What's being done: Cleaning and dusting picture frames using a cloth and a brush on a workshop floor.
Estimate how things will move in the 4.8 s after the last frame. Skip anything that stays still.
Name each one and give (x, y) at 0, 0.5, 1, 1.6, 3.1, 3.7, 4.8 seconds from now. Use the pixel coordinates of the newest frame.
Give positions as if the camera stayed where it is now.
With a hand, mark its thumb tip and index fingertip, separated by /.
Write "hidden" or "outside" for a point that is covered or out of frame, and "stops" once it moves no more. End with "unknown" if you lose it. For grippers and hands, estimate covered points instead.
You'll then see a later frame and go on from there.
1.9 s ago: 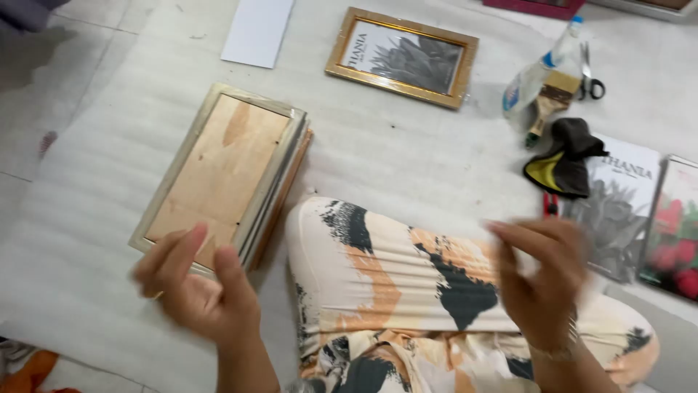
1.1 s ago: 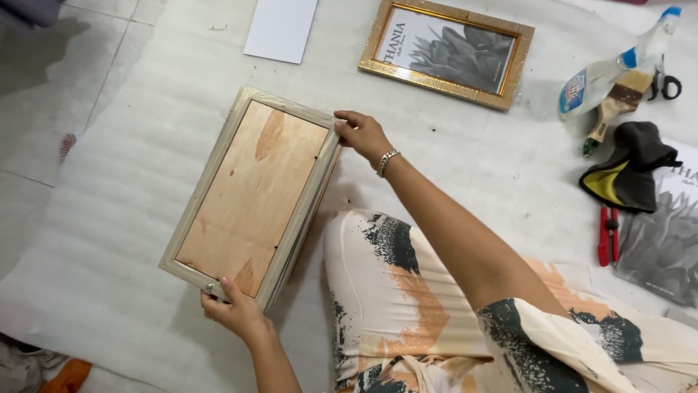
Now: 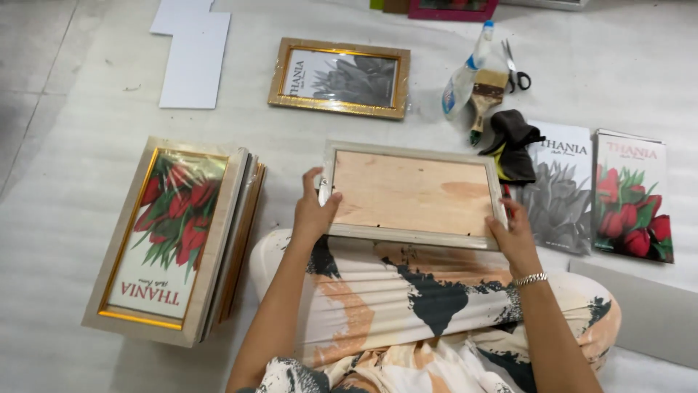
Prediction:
black picture frame with wooden back: (413, 196) (415, 207) (428, 183) (411, 168) (412, 180) stops
left hand: (341, 195)/(321, 169) (341, 196)/(342, 196) (341, 191)/(342, 170) (341, 170)/(333, 173) (341, 193)/(337, 180) (334, 177)/(302, 176) (342, 182)/(302, 178)
right hand: (486, 220)/(499, 202) (499, 220)/(489, 219) (514, 205)/(509, 203) (478, 186)/(484, 176) (474, 208)/(487, 194) (492, 215)/(511, 208) (478, 144)/(494, 141)

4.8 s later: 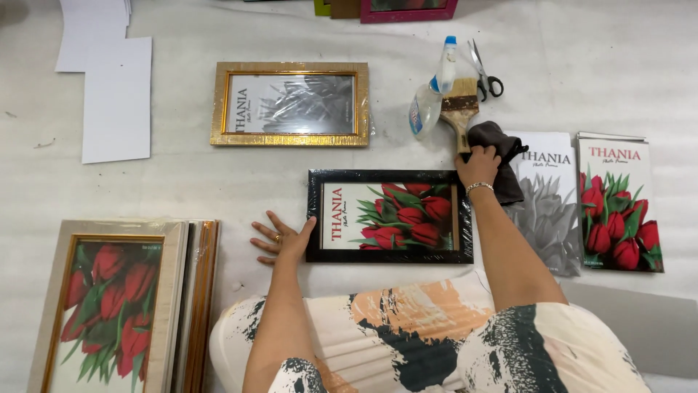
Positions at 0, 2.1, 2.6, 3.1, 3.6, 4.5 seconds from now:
wooden paint brush: (460, 114) (442, 212) (413, 224) (380, 224) (349, 234) (329, 190)
left hand: (313, 217)/(266, 214) (316, 218)/(269, 214) (318, 217)/(271, 212) (317, 216)/(271, 211) (315, 214)/(272, 211) (295, 208)/(274, 212)
right hand: (458, 157)/(474, 152) (450, 214)/(439, 202) (431, 210)/(418, 207) (395, 207)/(375, 202) (353, 235)/(341, 222) (338, 180)/(326, 169)

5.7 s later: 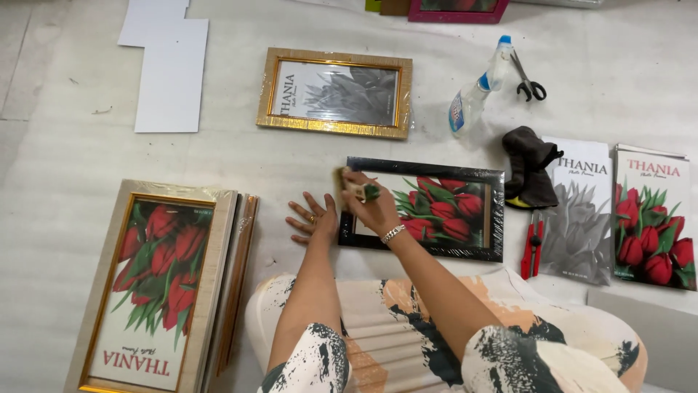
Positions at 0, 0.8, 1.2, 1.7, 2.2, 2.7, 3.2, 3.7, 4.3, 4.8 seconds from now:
wooden paint brush: (353, 188) (434, 225) (381, 229) (488, 224) (403, 218) (501, 234) (458, 177) (388, 144) (475, 179) (378, 213)
right hand: (349, 191)/(350, 174) (428, 233)/(427, 217) (378, 238)/(379, 219) (505, 220)/(500, 211) (402, 233)/(399, 214) (495, 234)/(516, 237) (456, 179)/(459, 166) (369, 149)/(384, 154) (477, 189)/(479, 176) (381, 223)/(375, 206)

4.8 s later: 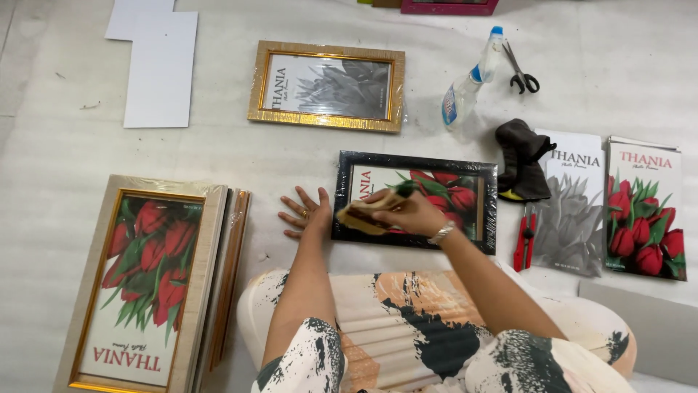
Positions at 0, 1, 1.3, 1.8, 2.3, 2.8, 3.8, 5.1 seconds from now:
wooden paint brush: (373, 209) (488, 167) (431, 214) (397, 206) (369, 214) (425, 164) (490, 104) (490, 104)
clear spray bottle with blue nozzle: (466, 92) (466, 92) (466, 92) (466, 92) (466, 92) (466, 92) (466, 92) (475, 220)
right hand: (376, 219)/(369, 202) (477, 176)/(488, 164) (434, 215)/(426, 200) (398, 207)/(394, 188) (370, 209)/(363, 196) (422, 168)/(420, 156) (492, 130)/(486, 122) (456, 226)/(472, 220)

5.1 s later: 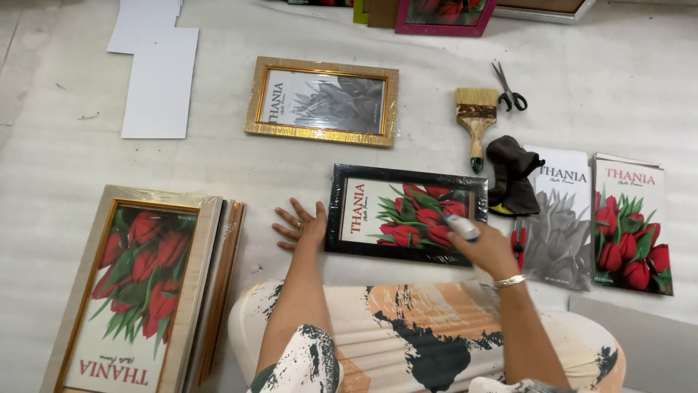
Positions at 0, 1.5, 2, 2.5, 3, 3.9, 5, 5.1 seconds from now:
clear spray bottle with blue nozzle: (467, 231) (447, 114) stops
dark grey and yellow cloth: (513, 177) (506, 169) (514, 168) (466, 204) (533, 210) (372, 218) (471, 249) (461, 248)
right hand: (447, 237)/(463, 231) (506, 170)/(521, 155) (512, 174)/(527, 159) (450, 222)/(461, 204) (540, 210)/(558, 198) (376, 230)/(363, 205) (478, 255)/(468, 239) (466, 254)/(463, 233)

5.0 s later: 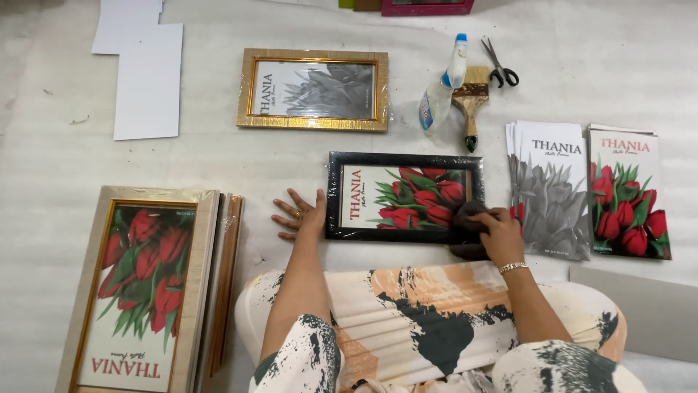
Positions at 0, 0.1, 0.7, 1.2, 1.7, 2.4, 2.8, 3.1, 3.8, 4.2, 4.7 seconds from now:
dark grey and yellow cloth: (470, 229) (461, 229) (408, 200) (354, 208) (425, 184) (344, 194) (460, 203) (383, 194) (432, 219) (351, 218) (424, 226)
right hand: (478, 235)/(467, 220) (466, 235)/(461, 215) (411, 208)/(400, 184) (351, 218)/(346, 189) (426, 188)/(419, 160) (343, 209)/(338, 175) (451, 217)/(460, 185) (374, 209)/(381, 175) (420, 230)/(432, 198) (366, 241)/(346, 217) (428, 244)/(413, 222)

